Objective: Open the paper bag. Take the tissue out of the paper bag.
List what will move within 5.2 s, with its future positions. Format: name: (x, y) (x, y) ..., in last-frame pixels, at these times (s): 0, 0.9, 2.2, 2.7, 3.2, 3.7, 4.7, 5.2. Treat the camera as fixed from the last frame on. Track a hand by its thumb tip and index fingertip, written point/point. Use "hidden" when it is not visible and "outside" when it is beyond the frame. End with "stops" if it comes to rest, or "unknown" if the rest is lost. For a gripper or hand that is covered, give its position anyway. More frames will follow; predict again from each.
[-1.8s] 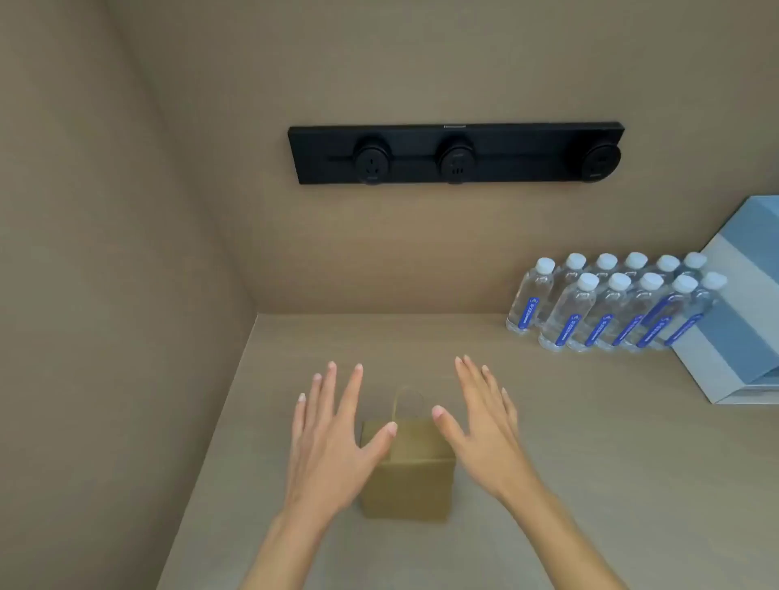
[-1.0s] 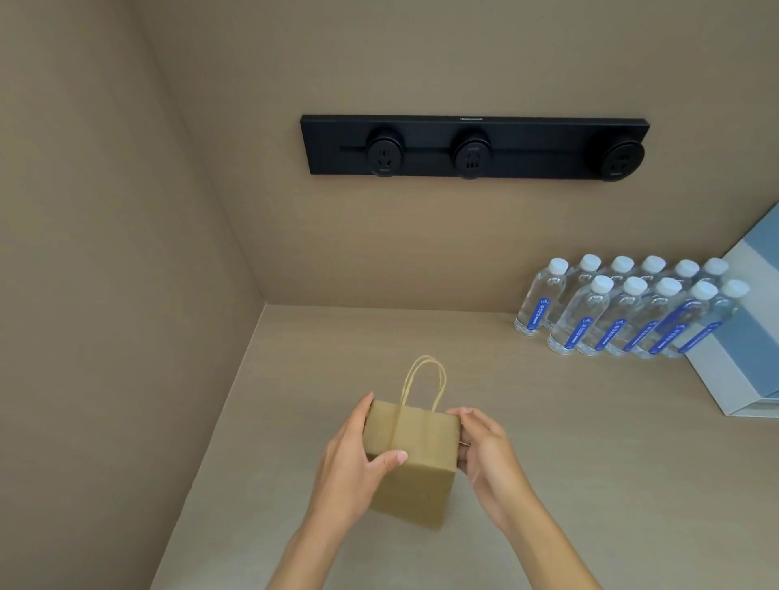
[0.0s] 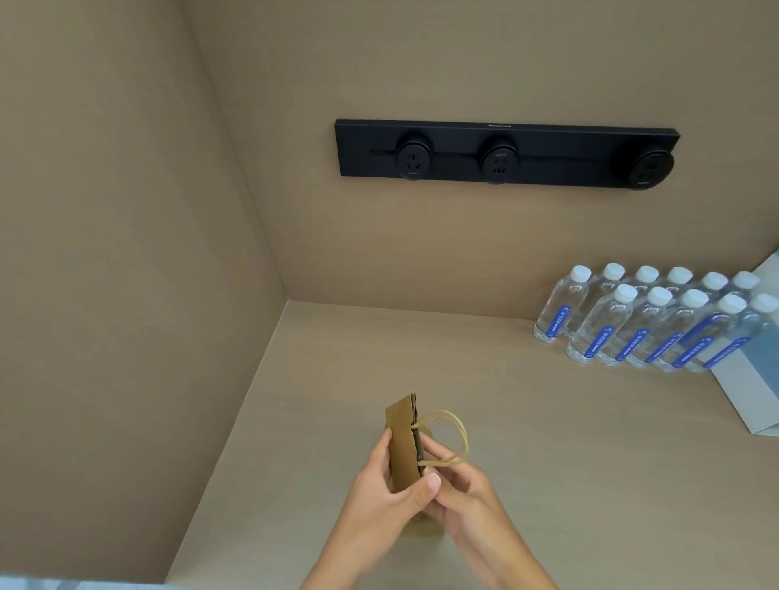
brown paper bag with handles: (409, 465) (409, 460) (439, 461) (435, 461) (437, 474) (450, 463) (448, 496) (448, 496)
white tissue: hidden hidden (430, 465) (430, 465) (430, 465) (443, 446) (474, 401) (479, 395)
left hand: (439, 483)/(397, 423) (396, 470)/(386, 415) (420, 423)/(415, 410) (363, 467)/(388, 419) (380, 486)/(411, 427) (389, 476)/(417, 412) (450, 416)/(428, 345) (456, 410)/(460, 381)
right hand: (419, 476)/(409, 437) (419, 475)/(417, 437) (466, 435)/(477, 445) (525, 471)/(511, 463) (489, 478)/(478, 471) (418, 488)/(412, 472) (496, 379)/(460, 386) (498, 409)/(507, 378)

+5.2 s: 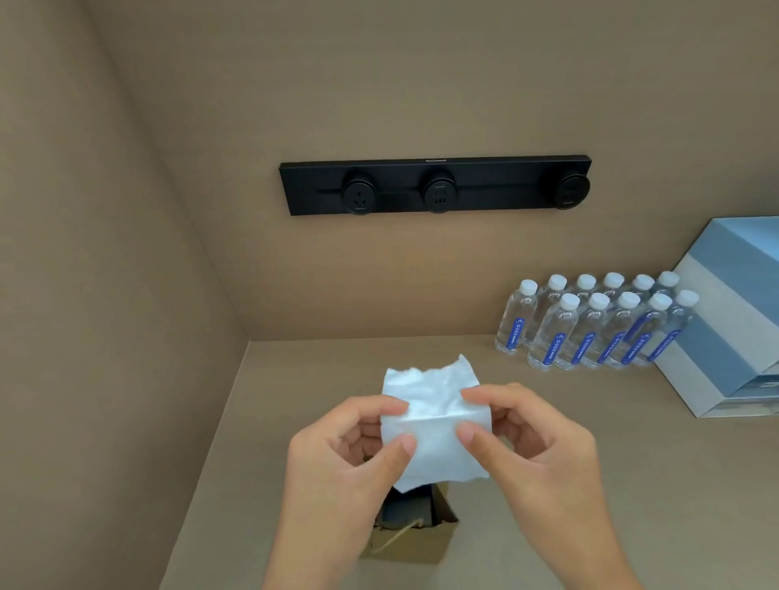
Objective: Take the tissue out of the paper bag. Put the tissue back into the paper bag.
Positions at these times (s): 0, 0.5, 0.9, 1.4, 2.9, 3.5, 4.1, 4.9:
brown paper bag with handles: (411, 529) (411, 529) (411, 529) (394, 489) (395, 500) (396, 502) (395, 487) (404, 496)
white tissue: (435, 423) (426, 457) (430, 436) (394, 479) hidden hidden hidden hidden
left hand: (413, 442)/(414, 413) (435, 449)/(429, 449) (412, 410)/(415, 420) (367, 487)/(381, 458) (357, 538)/(366, 460) (364, 537)/(363, 454) (364, 531)/(362, 446) (369, 536)/(358, 449)
right hand: (455, 434)/(457, 404) (438, 422)/(440, 432) (421, 431)/(398, 414) (410, 492)/(406, 492) (396, 520)/(397, 517) (387, 518)/(384, 518) (412, 479)/(420, 490) (434, 520)/(438, 516)

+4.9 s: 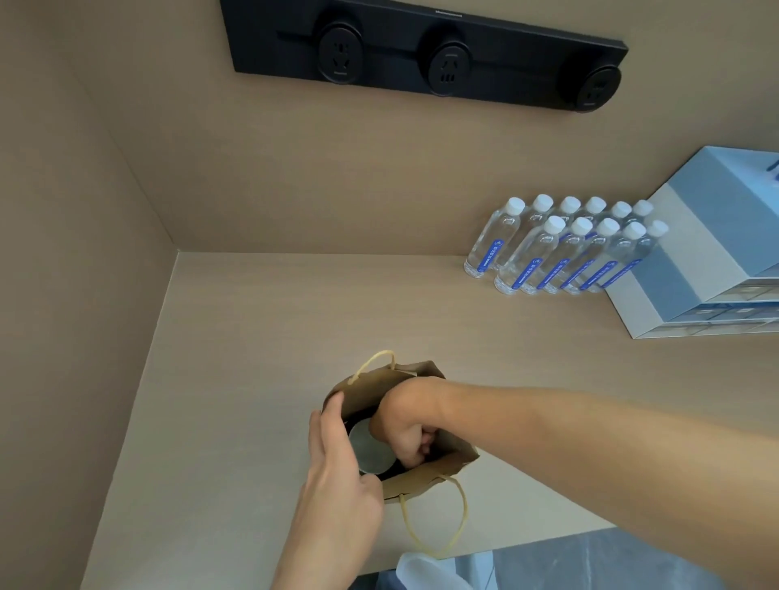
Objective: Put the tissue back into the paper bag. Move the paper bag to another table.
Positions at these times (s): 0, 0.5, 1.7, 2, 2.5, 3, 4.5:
brown paper bag with handles: (399, 432) (399, 423) (411, 427) (411, 439) (401, 443) (386, 449) outside
left hand: (358, 472)/(342, 383) (367, 470)/(368, 374) (347, 424)/(333, 374) (350, 402)/(378, 394) (372, 456)/(370, 413) (356, 450)/(357, 438) outside
right hand: (418, 447)/(427, 445) (410, 434)/(408, 436) (511, 362)/(490, 357) (461, 366)/(439, 362) (428, 432)/(433, 387) (415, 430)/(416, 401) outside

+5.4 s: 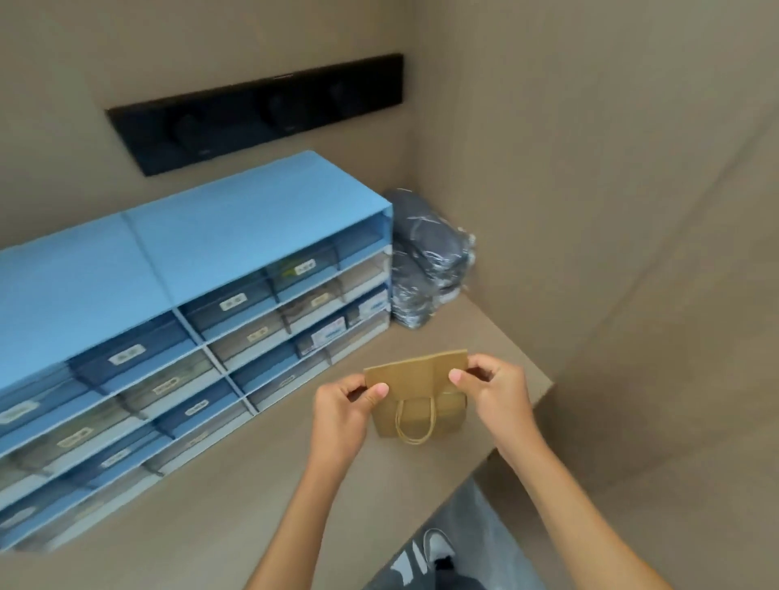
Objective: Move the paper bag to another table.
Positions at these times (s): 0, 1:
brown paper bag with handles: (417, 395) (358, 386)
left hand: (382, 387)/(388, 389) (337, 397)/(319, 384)
right hand: (449, 377)/(449, 378) (375, 364)/(362, 342)

